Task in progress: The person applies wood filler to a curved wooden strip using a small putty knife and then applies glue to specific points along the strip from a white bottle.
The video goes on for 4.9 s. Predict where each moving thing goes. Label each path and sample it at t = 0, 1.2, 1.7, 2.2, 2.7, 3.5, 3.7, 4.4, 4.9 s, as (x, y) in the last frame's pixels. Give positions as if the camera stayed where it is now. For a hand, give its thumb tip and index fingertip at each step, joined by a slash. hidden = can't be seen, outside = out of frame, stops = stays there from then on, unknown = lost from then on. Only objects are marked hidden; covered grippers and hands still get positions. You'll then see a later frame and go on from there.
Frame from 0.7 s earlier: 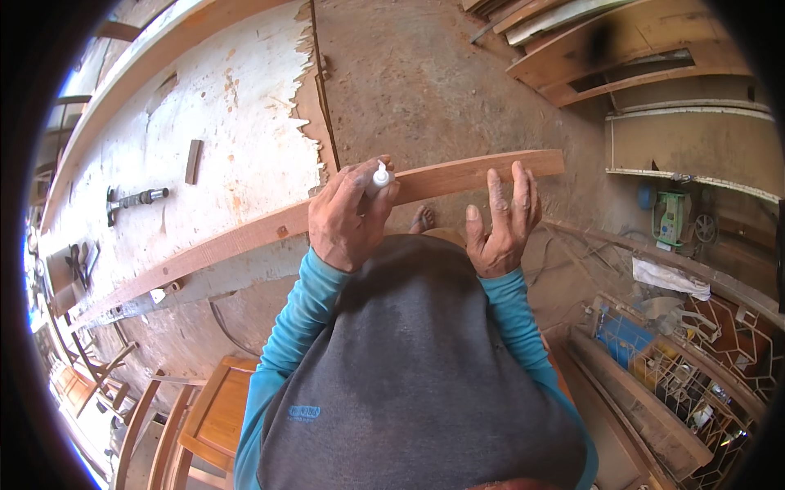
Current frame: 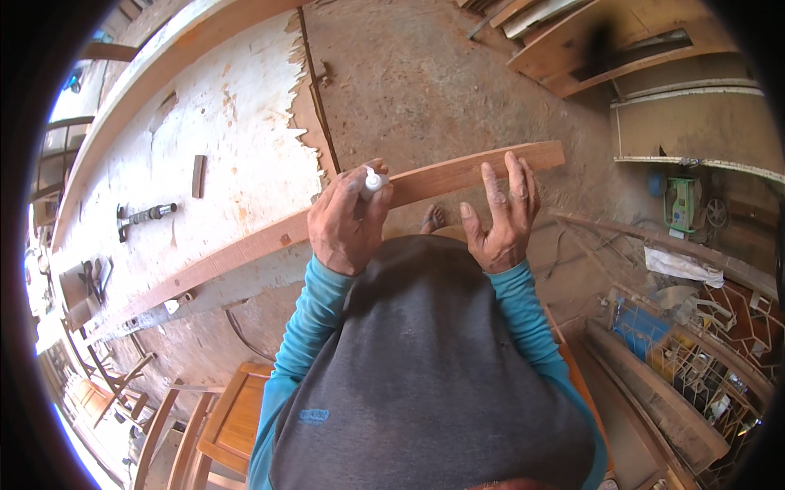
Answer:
white glue bottle with thin nozzle: (374, 183) (556, 196) (546, 205) (543, 203) (540, 203) (539, 203) (540, 202) (503, 186) (345, 296)
left hand: (382, 185)/(372, 169) (419, 203)/(401, 146) (418, 204)/(401, 158) (421, 201)/(405, 155) (423, 203)/(406, 156) (422, 203)/(406, 156) (422, 202)/(406, 156) (438, 209)/(412, 155) (347, 310)/(340, 272)
right hand: (465, 203)/(488, 163) (552, 201)/(551, 185) (550, 206)/(545, 198) (543, 205)/(544, 195) (542, 204)/(543, 194) (540, 205)/(543, 194) (540, 204)/(543, 194) (509, 195)/(495, 175) (355, 301)/(345, 292)

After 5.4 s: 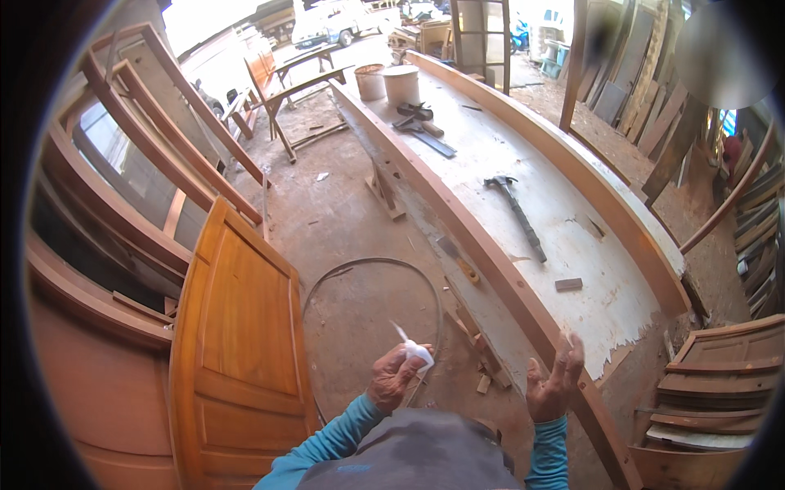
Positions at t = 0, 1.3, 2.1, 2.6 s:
white glue bottle with thin nozzle: (417, 355) (321, 237) (297, 190) (319, 155)
left hand: (420, 360)/(429, 350) (322, 237)/(327, 236) (297, 190)/(301, 189) (320, 155)/(321, 155)
right hand: (531, 360)/(565, 332) (421, 188)/(446, 169) (411, 170)/(431, 155) (385, 145)/(405, 131)

